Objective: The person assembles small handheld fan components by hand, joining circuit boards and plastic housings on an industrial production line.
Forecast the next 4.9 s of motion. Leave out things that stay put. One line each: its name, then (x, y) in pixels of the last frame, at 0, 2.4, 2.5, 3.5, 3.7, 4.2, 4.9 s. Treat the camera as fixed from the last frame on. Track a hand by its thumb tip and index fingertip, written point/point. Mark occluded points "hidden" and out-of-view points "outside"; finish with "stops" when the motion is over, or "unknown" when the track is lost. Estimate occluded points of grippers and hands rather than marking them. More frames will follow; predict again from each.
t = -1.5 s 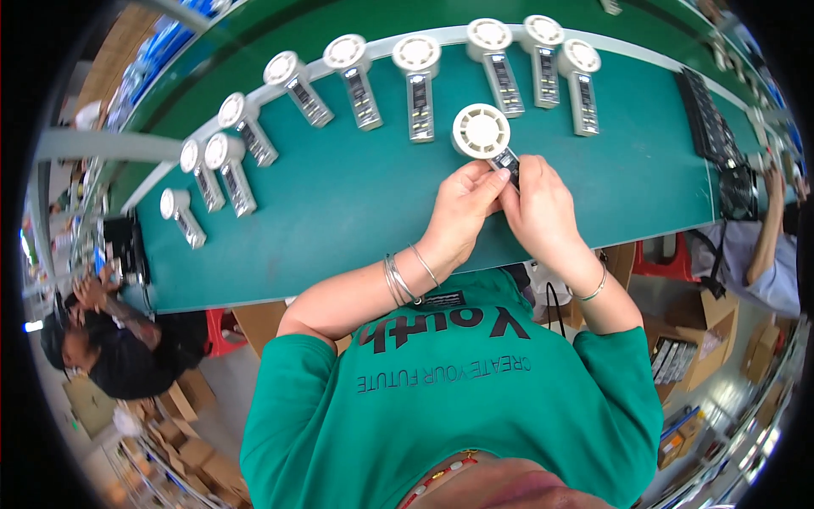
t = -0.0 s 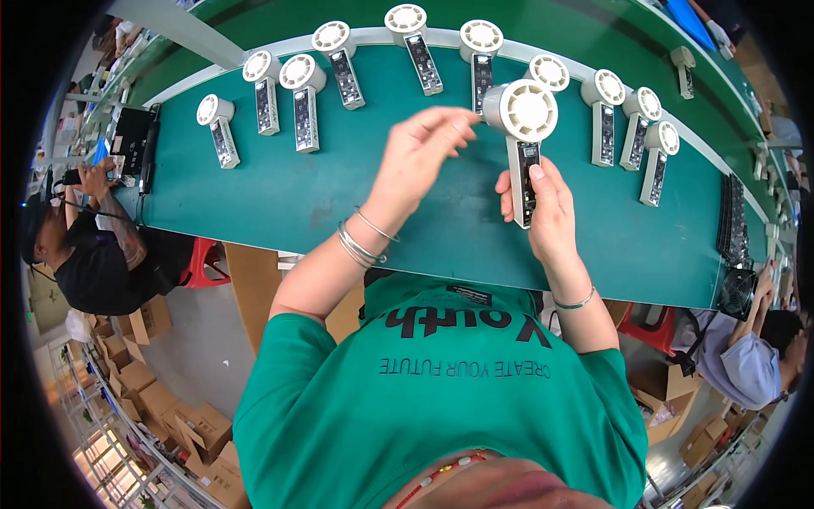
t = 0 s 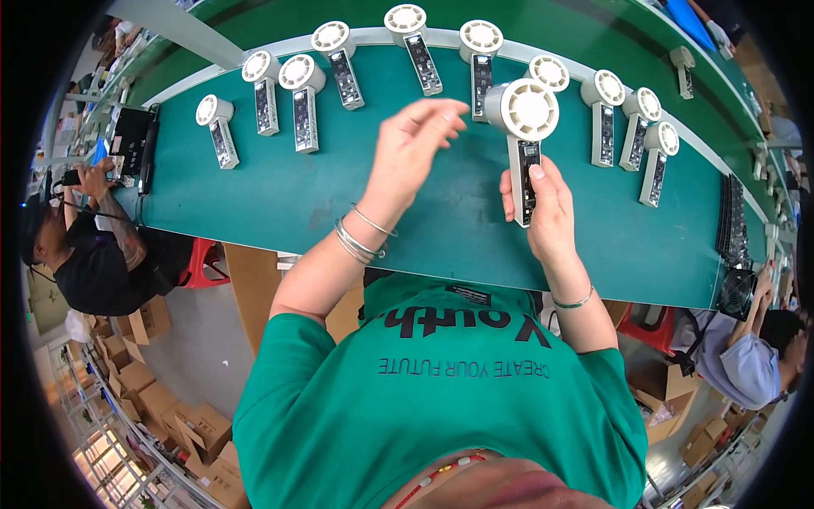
white handheld fan with exposed circuit board: (527, 137) (505, 145) (507, 145) (439, 80) (425, 85) (408, 174) (420, 195)
white handheld fan with exposed circuit board: (684, 67) (684, 67) (684, 67) (649, 53) (673, 32) (536, 178) (484, 199)
right hand: (532, 163)/(511, 160) (513, 171)/(499, 164) (515, 169)/(502, 162) (639, 54)/(648, 62) (666, 35)/(665, 41) (547, 213)/(533, 190) (502, 221)/(496, 197)

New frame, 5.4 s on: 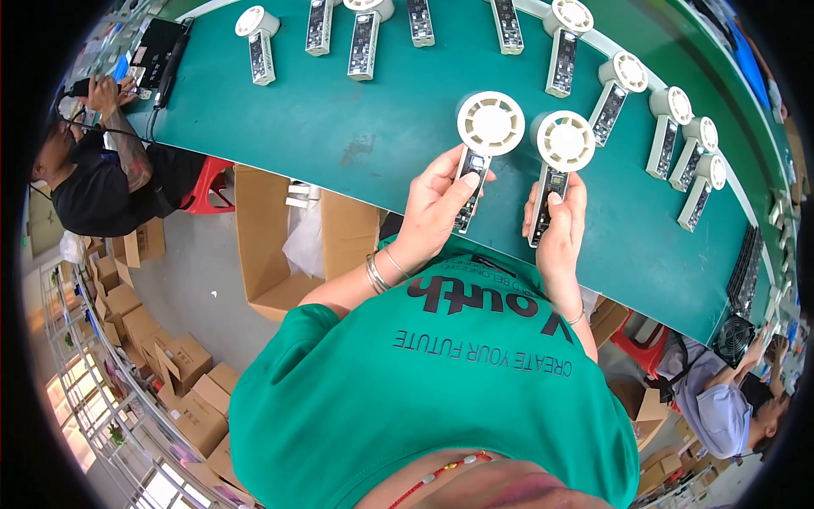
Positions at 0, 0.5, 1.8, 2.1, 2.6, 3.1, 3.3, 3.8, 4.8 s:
white handheld fan with exposed circuit board: (557, 167) (563, 169) (561, 170) (562, 169) (560, 170) (558, 169) (560, 169) (561, 171) (656, 206)
right hand: (555, 192)/(555, 166) (561, 194)/(559, 168) (557, 194)/(556, 170) (557, 194)/(556, 170) (557, 193)/(554, 171) (555, 191)/(552, 169) (555, 193)/(553, 171) (556, 193)/(554, 170) (632, 222)/(645, 211)

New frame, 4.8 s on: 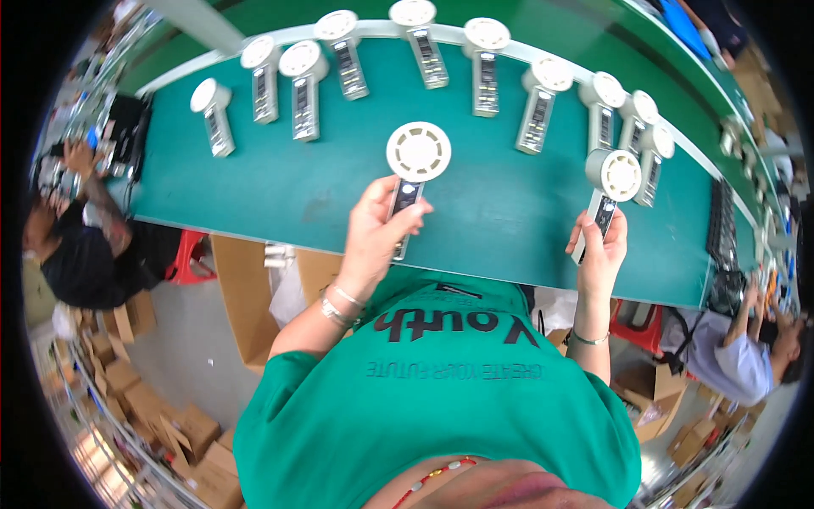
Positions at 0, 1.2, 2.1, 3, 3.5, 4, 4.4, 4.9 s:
white handheld fan with exposed circuit board: (412, 177) (405, 107) stops
white handheld fan with exposed circuit board: (607, 195) (580, 166) stops
white handheld fan with exposed circuit board: (304, 80) (318, 71) (197, 166) (313, 236) (303, 224) (321, 235) (155, 499) (187, 221)
white handheld fan with exposed circuit board: (343, 46) (343, 46) outside (551, 239) (573, 220) (555, 217) hidden (770, 273)
left hand: (420, 206)/(415, 180) (340, 92)/(324, 102) (232, 207)/(210, 166) (306, 265)/(309, 231) (296, 249)/(290, 212) (310, 270)/(302, 233) (174, 431)/(128, 424) (252, 278)/(210, 239)
right hand: (586, 216)/(598, 202) (360, 56)/(394, 39) (589, 98)/(567, 56) (564, 280)/(558, 239) (582, 269)/(579, 237) (567, 262)/(572, 225) unknown

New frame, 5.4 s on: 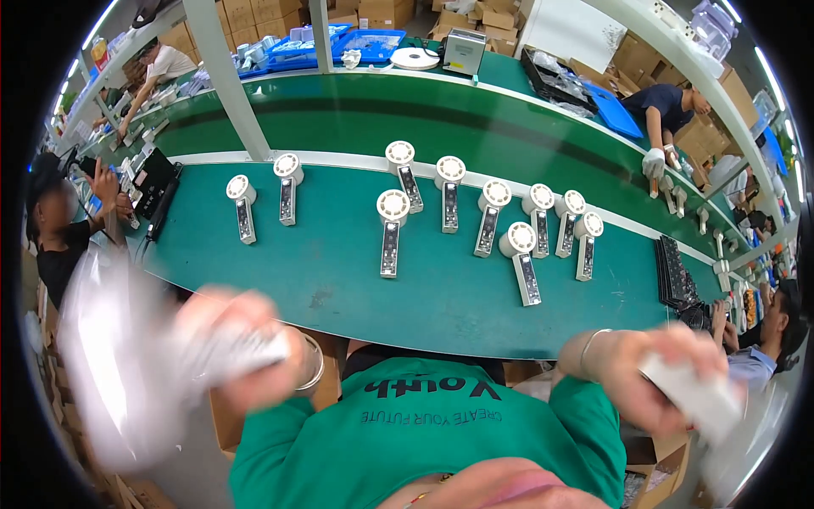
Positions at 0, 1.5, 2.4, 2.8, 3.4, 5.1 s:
white handheld fan with exposed circuit board: (392, 225) (392, 225) (392, 225) (392, 225) (392, 225) (362, 279)
white handheld fan with exposed circuit board: (521, 256) (521, 256) (521, 256) (521, 256) (521, 256) (537, 280)
white handheld fan with exposed circuit board: (153, 356) (263, 188) (272, 244) (165, 442) (350, 93) (310, 121)
white handheld fan with exposed circuit board: (731, 426) (530, 131) (533, 233) (725, 390) (460, 97) (421, 123)
left hand: (239, 377)/(200, 345) (288, 245)/(282, 211) (279, 290)/(261, 266) (203, 401)/(157, 400) (355, 107)/(356, 108) (354, 299)/(360, 286)
right hand: (658, 383)/(694, 368) (594, 247)/(598, 212) (565, 299)/(568, 274) (698, 388)/(733, 359) (480, 111)/(478, 122) (545, 301)/(536, 285)

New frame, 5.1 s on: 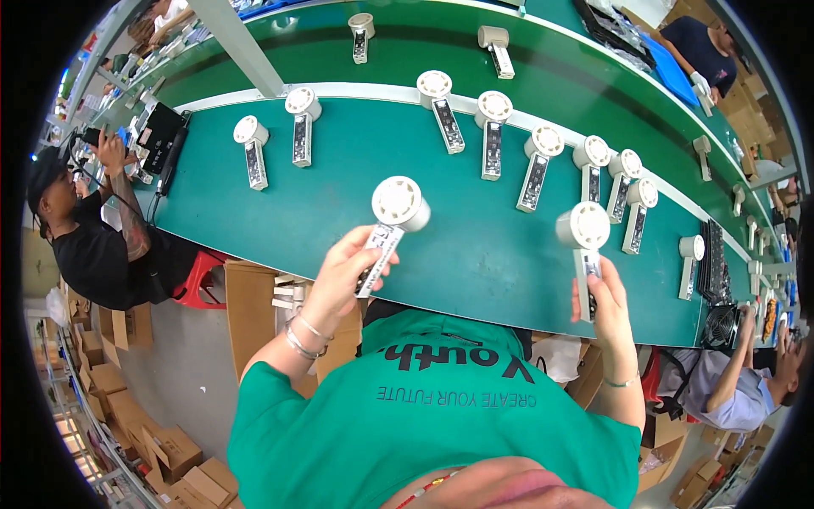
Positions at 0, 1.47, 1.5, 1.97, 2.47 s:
white handheld fan with exposed circuit board: (389, 228) (166, 472) (144, 442) (166, 280) (159, 283)
white handheld fan with exposed circuit board: (586, 248) (715, 494) (751, 444) (770, 388) (729, 474)
left hand: (379, 248)/(387, 233) (197, 395)/(142, 370) (188, 409)/(138, 387) (252, 334)/(222, 284) (233, 322)/(214, 280)

